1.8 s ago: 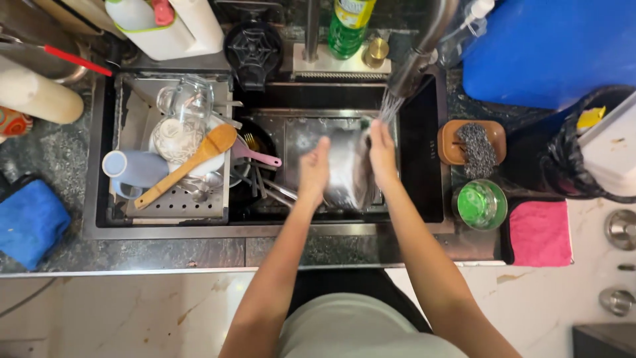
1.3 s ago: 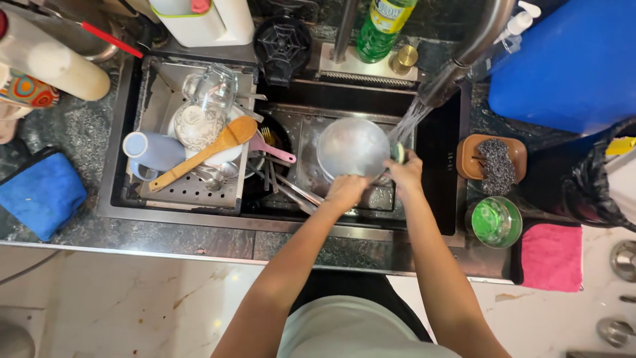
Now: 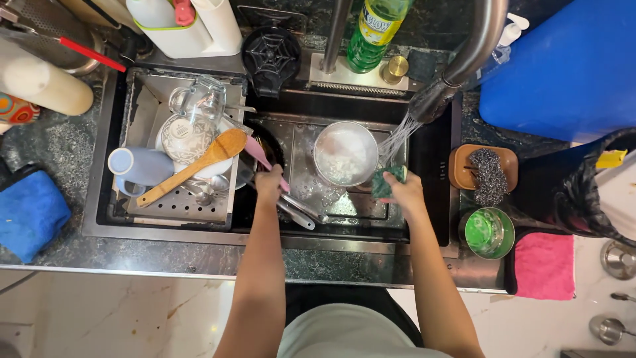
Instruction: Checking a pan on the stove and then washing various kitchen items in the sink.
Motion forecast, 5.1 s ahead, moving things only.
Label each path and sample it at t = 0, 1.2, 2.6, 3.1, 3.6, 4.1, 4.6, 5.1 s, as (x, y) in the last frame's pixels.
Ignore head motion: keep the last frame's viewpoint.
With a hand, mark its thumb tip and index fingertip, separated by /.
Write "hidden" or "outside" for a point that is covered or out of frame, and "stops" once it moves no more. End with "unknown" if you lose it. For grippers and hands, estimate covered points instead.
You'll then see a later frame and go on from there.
green and yellow sponge: (388, 182) (380, 183) (363, 169) (356, 194) (361, 188) (485, 234) (515, 229) (390, 160)
pink plastic rice spoon: (263, 159) (375, 176) (360, 174) (341, 171) (339, 165) stops
metal spoon and fork bunch: (262, 175) (262, 175) (262, 175) (262, 175) (257, 156) (265, 159) (311, 153) (389, 173)
left hand: (284, 168)/(281, 177) (368, 202)/(369, 217) (358, 193)/(352, 204) (324, 151)/(324, 164) (265, 174)/(256, 172) (270, 172)/(257, 175) (314, 168)/(313, 167) (378, 179)/(376, 181)
right hand: (384, 174)/(387, 176) (392, 180)/(382, 173) (360, 168)/(353, 173) (356, 190)/(355, 196) (362, 187)/(369, 188) (481, 241)/(496, 234) (517, 233)/(531, 230) (390, 158)/(399, 158)

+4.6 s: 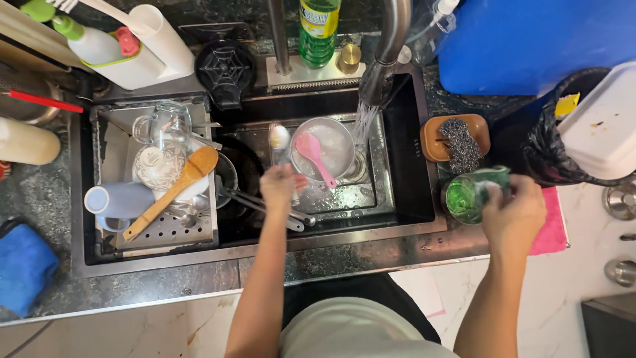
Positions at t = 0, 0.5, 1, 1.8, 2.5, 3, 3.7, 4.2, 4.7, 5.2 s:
green and yellow sponge: (490, 186) (362, 143) (369, 146) (348, 175) (349, 165) (342, 178) (355, 177) (358, 173) (356, 167) (352, 163)
metal spoon and fork bunch: (279, 151) (355, 155) (351, 166) (331, 184) (342, 192) (336, 182) (333, 169) stops
metal spatula with grey handle: (256, 207) (256, 207) (256, 207) (256, 207) (256, 207) (256, 207) (270, 213) (265, 200) (285, 200) (328, 192)
left hand: (290, 166)/(289, 165) (352, 164)/(351, 167) (349, 176)/(349, 185) (317, 187)/(323, 182) (347, 194)/(327, 158) (318, 143)/(315, 145) (257, 196)/(249, 200) (250, 184)/(254, 186) (290, 188)/(296, 190) (336, 195)/(342, 203)
right hand: (492, 190)/(504, 184) (361, 141)/(371, 140) (360, 141)/(362, 145) (345, 173)/(339, 164) (344, 163)/(345, 173) (336, 177)/(334, 182) (348, 173)/(355, 180) (352, 177)/(369, 175) (347, 164)/(364, 164) (355, 143)/(355, 147)

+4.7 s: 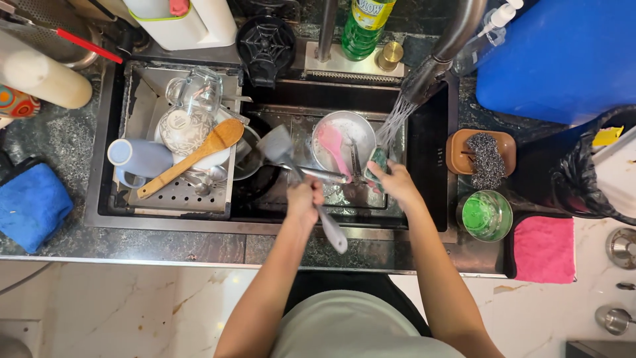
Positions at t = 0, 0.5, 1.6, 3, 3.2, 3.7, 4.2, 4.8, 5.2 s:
green and yellow sponge: (377, 166) (373, 161) (348, 157) (390, 147) (378, 141) (404, 151) (384, 149) (395, 148) (415, 153)
metal spatula with grey handle: (303, 186) (352, 184) (332, 177) (338, 189) (331, 188) (346, 183) (337, 185) stops
left hand: (308, 176)/(314, 178) (355, 189)/(360, 199) (343, 179)/(347, 185) (338, 191)/(330, 206) (333, 189)/(325, 204) (344, 185)/(332, 197) (343, 181)/(334, 183) (343, 184)/(336, 187) (346, 179)/(340, 182)
right hand: (370, 162)/(385, 164) (380, 142)/(379, 147) (343, 153)/(349, 163) (375, 131)/(384, 142) (380, 130)/(378, 136) (421, 142)/(406, 139) (384, 152)/(398, 127) (394, 137)/(395, 138) (424, 150)/(413, 147)

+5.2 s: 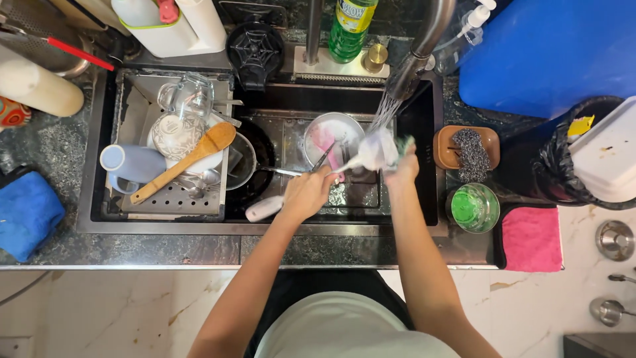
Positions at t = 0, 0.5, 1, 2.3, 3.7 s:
green and yellow sponge: (402, 149) (328, 156) (349, 192) (358, 185) (366, 196)
metal spatula with grey handle: (323, 178) (323, 183) (348, 197) (356, 195) (343, 194)
long-handled metal mesh strainer: (270, 169) (270, 169) (270, 169) (284, 177) (286, 161)
left hand: (335, 174)/(330, 178) (334, 166)/(312, 145) (319, 136)/(318, 149) (295, 177)/(298, 179) (293, 170)/(299, 186)
right hand: (411, 145)/(401, 143) (330, 144)/(327, 158) (344, 192)/(346, 204) (362, 168)/(364, 166) (352, 187)/(355, 181)

